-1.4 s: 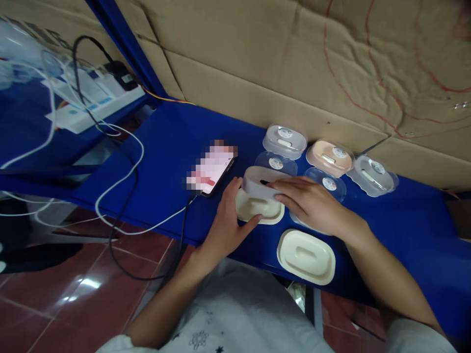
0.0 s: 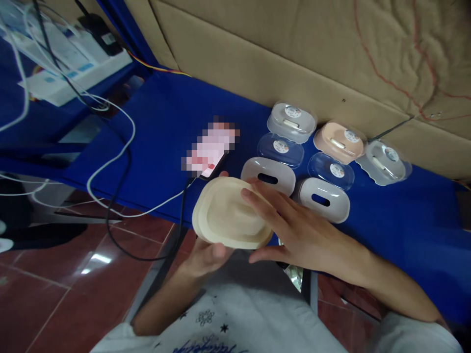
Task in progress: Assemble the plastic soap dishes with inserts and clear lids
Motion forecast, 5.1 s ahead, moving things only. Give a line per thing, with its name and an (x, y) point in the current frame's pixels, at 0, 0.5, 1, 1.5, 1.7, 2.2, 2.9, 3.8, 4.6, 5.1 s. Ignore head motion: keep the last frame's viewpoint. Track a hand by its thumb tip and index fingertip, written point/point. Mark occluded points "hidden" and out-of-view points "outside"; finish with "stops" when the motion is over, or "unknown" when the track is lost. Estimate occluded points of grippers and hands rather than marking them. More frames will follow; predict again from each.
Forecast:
cream oval soap dish base: (232, 213) (231, 210) (255, 192) (257, 192) (260, 194) (256, 189) (255, 190) (253, 185) (278, 153) (278, 153)
grey slotted soap tray: (268, 178) (264, 173) (255, 191) (256, 192) (260, 194) (255, 190) (253, 190) (251, 186) (278, 153) (278, 153)
clear lid with sticker: (280, 150) (280, 150) (280, 150) (276, 152) (276, 159) (263, 182) (254, 184) (253, 180) (279, 148) (279, 148)
cream oval soap dish base: (306, 246) (306, 246) (306, 246) (306, 246) (306, 246) (306, 246) (306, 246) (306, 246) (306, 246) (309, 235)
right hand: (252, 257)/(243, 188) (274, 194)/(265, 183) (265, 218)/(247, 208) (281, 178)/(277, 151) (279, 181)/(276, 151) (269, 191)/(266, 163) (257, 214)/(260, 175) (259, 212)/(258, 170) (299, 176)/(296, 145) (312, 217)/(305, 200)

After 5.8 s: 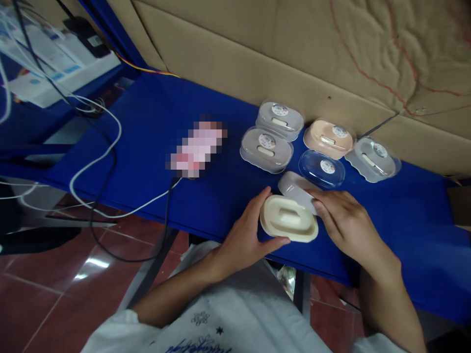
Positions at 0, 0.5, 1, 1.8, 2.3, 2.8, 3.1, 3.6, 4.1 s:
cream oval soap dish base: (288, 219) (271, 196) (269, 193) (270, 201) (274, 208) (271, 208) (270, 205) (276, 205) (310, 182)
grey slotted soap tray: (302, 192) (270, 195) (268, 192) (268, 201) (272, 207) (269, 206) (268, 205) (276, 205) (310, 181)
clear lid with sticker: (322, 170) (322, 170) (322, 170) (319, 183) (280, 208) (277, 206) (272, 202) (278, 199) (312, 175)
left hand: (288, 242)/(271, 189) (263, 210)/(243, 170) (256, 198)/(244, 174) (250, 195)/(256, 180) (257, 204)/(266, 185) (265, 213)/(259, 180) (253, 198)/(242, 175) (250, 192)/(250, 181) (253, 199)/(259, 187)
right hand: (312, 209)/(301, 196) (284, 220)/(267, 207) (283, 218)/(267, 200) (305, 201)/(311, 167) (274, 236)/(270, 205) (268, 234)/(265, 204) (271, 236)/(270, 209) (284, 233)/(290, 199) (313, 199)/(317, 172)

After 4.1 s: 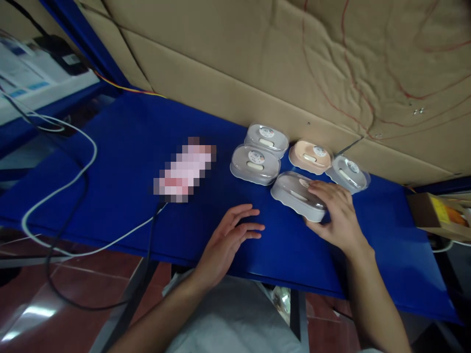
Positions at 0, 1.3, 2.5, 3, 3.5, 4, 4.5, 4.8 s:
cream oval soap dish base: (255, 167) (255, 167) (255, 167) (255, 167) (234, 159) (276, 184) (283, 189) (292, 188)
grey slotted soap tray: (255, 167) (255, 167) (255, 167) (255, 167) (234, 159) (276, 184) (283, 189) (292, 188)
clear lid with sticker: (255, 162) (255, 162) (255, 162) (255, 162) (234, 155) (276, 179) (285, 183) (294, 182)
cream oval soap dish base: (298, 198) (291, 179) (290, 185) (307, 163) (311, 161) stops
grey slotted soap tray: (298, 198) (291, 179) (290, 185) (307, 163) (311, 161) stops
clear lid with sticker: (300, 192) (293, 175) (292, 181) (309, 159) (313, 157) stops
grey slotted soap tray: (266, 142) (266, 142) (266, 142) (266, 142) (266, 142) (266, 142) (267, 144) (258, 147)
cream oval soap dish base: (309, 158) (309, 158) (326, 200) (310, 208) (297, 194) (305, 193) (331, 203) (331, 203)
peach slotted soap tray: (309, 158) (309, 158) (326, 200) (310, 208) (297, 194) (305, 193) (331, 203) (331, 203)
clear lid with sticker: (311, 154) (311, 154) (330, 197) (313, 205) (300, 190) (309, 190) (336, 200) (336, 200)
left hand: (247, 221)/(252, 208) (251, 225)/(256, 227) (286, 204)/(298, 195) (301, 185)/(321, 170) (277, 187)/(281, 158) (285, 195)/(286, 166) (275, 158)/(285, 138) (259, 156)/(265, 140)
right hand: (302, 215)/(304, 190) (314, 189)/(323, 167) (324, 206)/(329, 192) (317, 221)/(311, 203) (299, 208)/(298, 188) (298, 199)/(298, 180) (285, 205)/(282, 186) (291, 202)/(288, 182)

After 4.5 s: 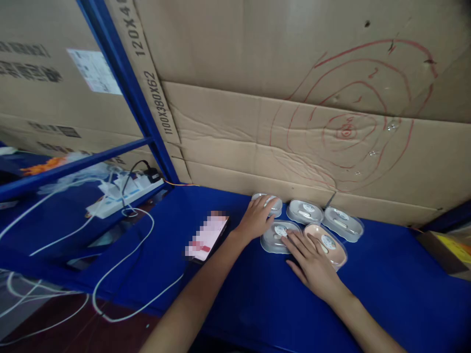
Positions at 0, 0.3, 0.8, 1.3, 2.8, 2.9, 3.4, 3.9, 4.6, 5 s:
cream oval soap dish base: (280, 239) (288, 238) (275, 228) (270, 207) stops
grey slotted soap tray: (280, 239) (288, 238) (275, 228) (270, 207) stops
clear lid with sticker: (280, 234) (288, 233) (276, 223) (271, 204) stops
cream oval soap dish base: (266, 206) (261, 209) (263, 269) (260, 273) (267, 285) (267, 286) (259, 296) (266, 303) (264, 321) (258, 317)
grey slotted soap tray: (266, 206) (261, 209) (263, 269) (260, 273) (281, 257) (278, 259) (268, 264) (266, 257) (257, 260) (257, 260)
clear lid with sticker: (267, 203) (261, 205) (263, 263) (260, 267) (286, 250) (281, 253) (271, 259) (269, 253) (272, 252) (267, 253)
cream oval soap dish base: (325, 248) (325, 248) (325, 248) (331, 248) (269, 228) stops
peach slotted soap tray: (325, 248) (325, 248) (325, 248) (331, 248) (269, 228) stops
clear lid with sticker: (327, 244) (327, 244) (327, 244) (332, 243) (270, 224) stops
left hand: (273, 216)/(278, 200) (262, 216)/(265, 203) (262, 285)/(270, 264) (258, 289)/(261, 266) (265, 310)/(253, 257) (266, 310)/(252, 255) (246, 324)/(242, 264) (246, 330)/(257, 317) (251, 351)/(257, 321) (268, 352)/(265, 290)
right hand: (290, 258)/(281, 238) (295, 254)/(287, 234) (290, 243)/(274, 226) (330, 251)/(332, 232) (299, 271)/(290, 241) (293, 275)/(286, 243) (280, 290)/(274, 254) (275, 280)/(272, 246) (278, 278)/(276, 243) (273, 281)/(270, 247)

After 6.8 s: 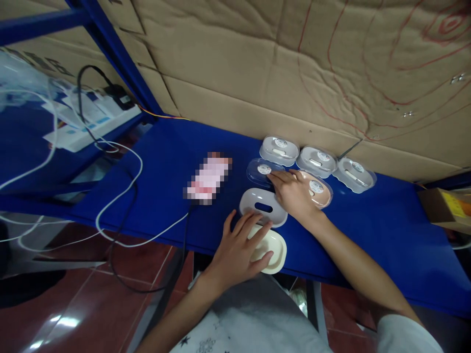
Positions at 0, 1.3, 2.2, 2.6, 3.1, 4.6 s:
cream oval soap dish base: (263, 250) (263, 250) (263, 250) (263, 250) (260, 233) (255, 209)
cream oval soap dish base: (310, 192) (295, 236) (306, 252) (312, 254) (307, 252) (307, 252)
peach slotted soap tray: (310, 192) (298, 237) (320, 197) (307, 207) (302, 210) (302, 210)
left hand: (269, 250)/(271, 225) (302, 256)/(274, 207) (327, 291)/(303, 225) (309, 282)/(308, 235) (264, 260)/(261, 215) (247, 213)/(239, 194)
right hand: (277, 185)/(265, 177) (302, 204)/(307, 176) (320, 215)/(313, 193) (304, 224)/(299, 195) (279, 253)/(272, 225) (264, 229)/(248, 208)

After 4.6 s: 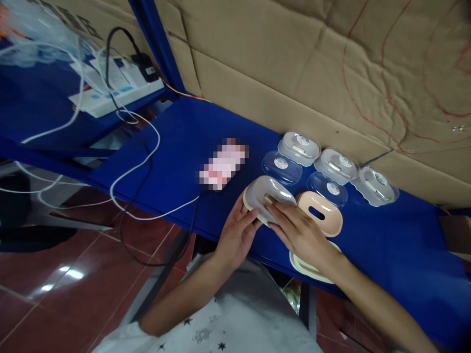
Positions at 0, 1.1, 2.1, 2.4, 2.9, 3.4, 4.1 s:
cream oval soap dish base: (268, 204) (266, 197) (267, 197) (267, 196) (268, 193) (279, 172) (279, 172)
grey slotted soap tray: (269, 200) (265, 198) (267, 197) (267, 196) (268, 193) (279, 172) (279, 172)
clear lid with sticker: (282, 168) (284, 177) (269, 192) (269, 190) (270, 187) (280, 167) (280, 167)
cream oval soap dish base: (312, 265) (312, 265) (312, 265) (312, 265) (312, 265) (312, 265) (309, 241)
peach slotted soap tray: (319, 214) (319, 214) (319, 214) (319, 214) (319, 214) (319, 214) (319, 204)
left hand: (259, 207)/(252, 185) (254, 197)/(255, 190) (253, 196)/(256, 184) (254, 196)/(253, 182) (257, 198)/(254, 182) (276, 221)/(275, 200) (300, 265)/(297, 215)
right hand: (273, 226)/(262, 202) (290, 191)/(288, 167) (277, 216)/(275, 186) (279, 216)/(276, 182) (275, 212)/(274, 180) (303, 193)/(299, 167) (323, 223)/(311, 206)

